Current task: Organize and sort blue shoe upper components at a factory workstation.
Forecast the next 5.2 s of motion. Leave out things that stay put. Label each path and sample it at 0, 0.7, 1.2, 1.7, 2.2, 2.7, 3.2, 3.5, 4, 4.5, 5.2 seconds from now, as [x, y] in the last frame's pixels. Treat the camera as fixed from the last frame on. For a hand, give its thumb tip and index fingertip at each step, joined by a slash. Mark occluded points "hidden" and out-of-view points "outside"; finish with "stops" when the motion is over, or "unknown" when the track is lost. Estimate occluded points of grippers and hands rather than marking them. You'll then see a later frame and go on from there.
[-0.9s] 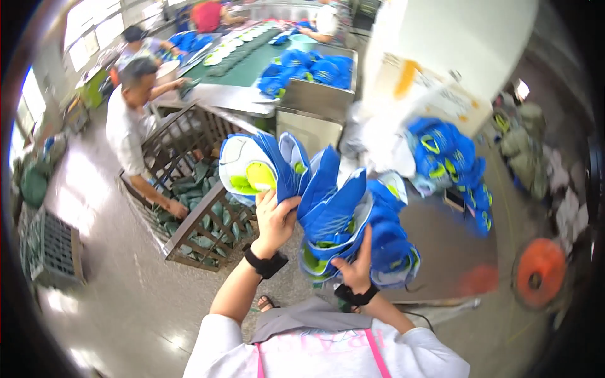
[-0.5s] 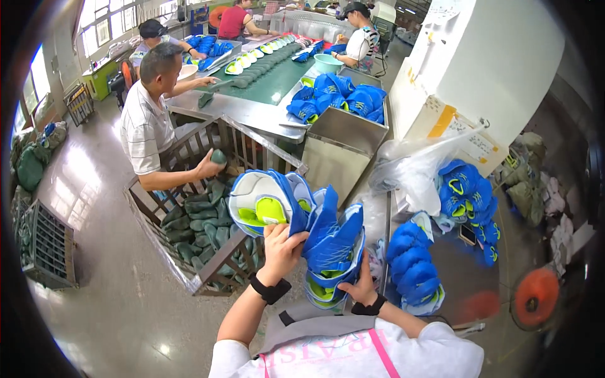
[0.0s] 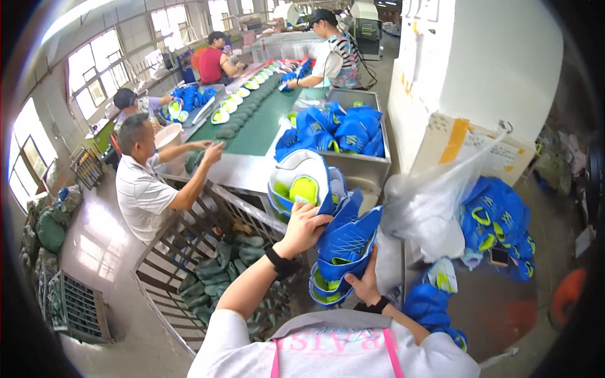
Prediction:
stack of blue shoe uppers: [331, 225] [342, 97] [344, 87] [344, 92] [346, 94] hidden hidden hidden hidden hidden hidden
bundle of blue shoe uppers on a black cord: [430, 307] [430, 307] [430, 307] [430, 307] [430, 307] [430, 307] [410, 323] [414, 324] [419, 318] outside outside
left hand: [324, 227]/[332, 220] [339, 94]/[342, 87] [343, 90]/[346, 87] [355, 100]/[358, 93] [346, 121]/[351, 110] [436, 244]/[442, 247] [420, 285]/[423, 286] [446, 258]/[443, 264] [419, 280]/[418, 287] outside unknown
right hand: [345, 275]/[372, 243] [361, 110]/[375, 105] [357, 97]/[369, 94] [360, 108]/[368, 109] [387, 138]/[391, 123] [467, 364]/[474, 360] [437, 376]/[448, 371] [441, 363]/[443, 361] [465, 357]/[467, 357] [455, 347]/[463, 338] outside

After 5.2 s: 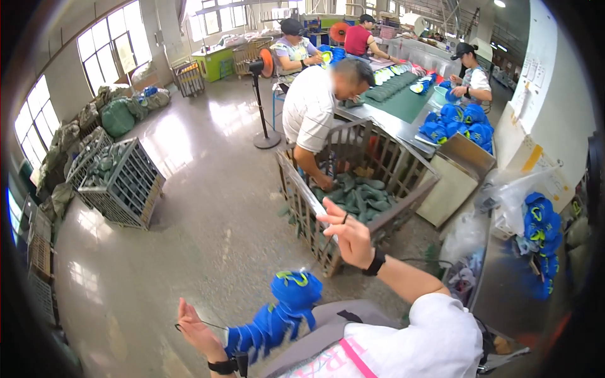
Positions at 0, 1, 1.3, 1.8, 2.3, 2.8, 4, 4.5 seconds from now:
bundle of blue shoe uppers on a black cord: [277, 318] [199, 201] [201, 182] [196, 140] [213, 93] [223, 94] [273, 46] [285, 45]
left hand: [181, 321]/[193, 321] [181, 219]/[179, 224] [179, 196]/[180, 199] [212, 138]/[211, 139] [198, 104]/[199, 104] [211, 97]/[211, 96] [262, 48]/[265, 48] [276, 43]/[280, 44]
right hand: [339, 227]/[331, 230] [231, 155]/[232, 154] [233, 160]/[236, 163] [212, 132]/[213, 135] [228, 81]/[226, 82] [235, 79]/[233, 80] [281, 47]/[281, 48] [291, 44]/[291, 44]

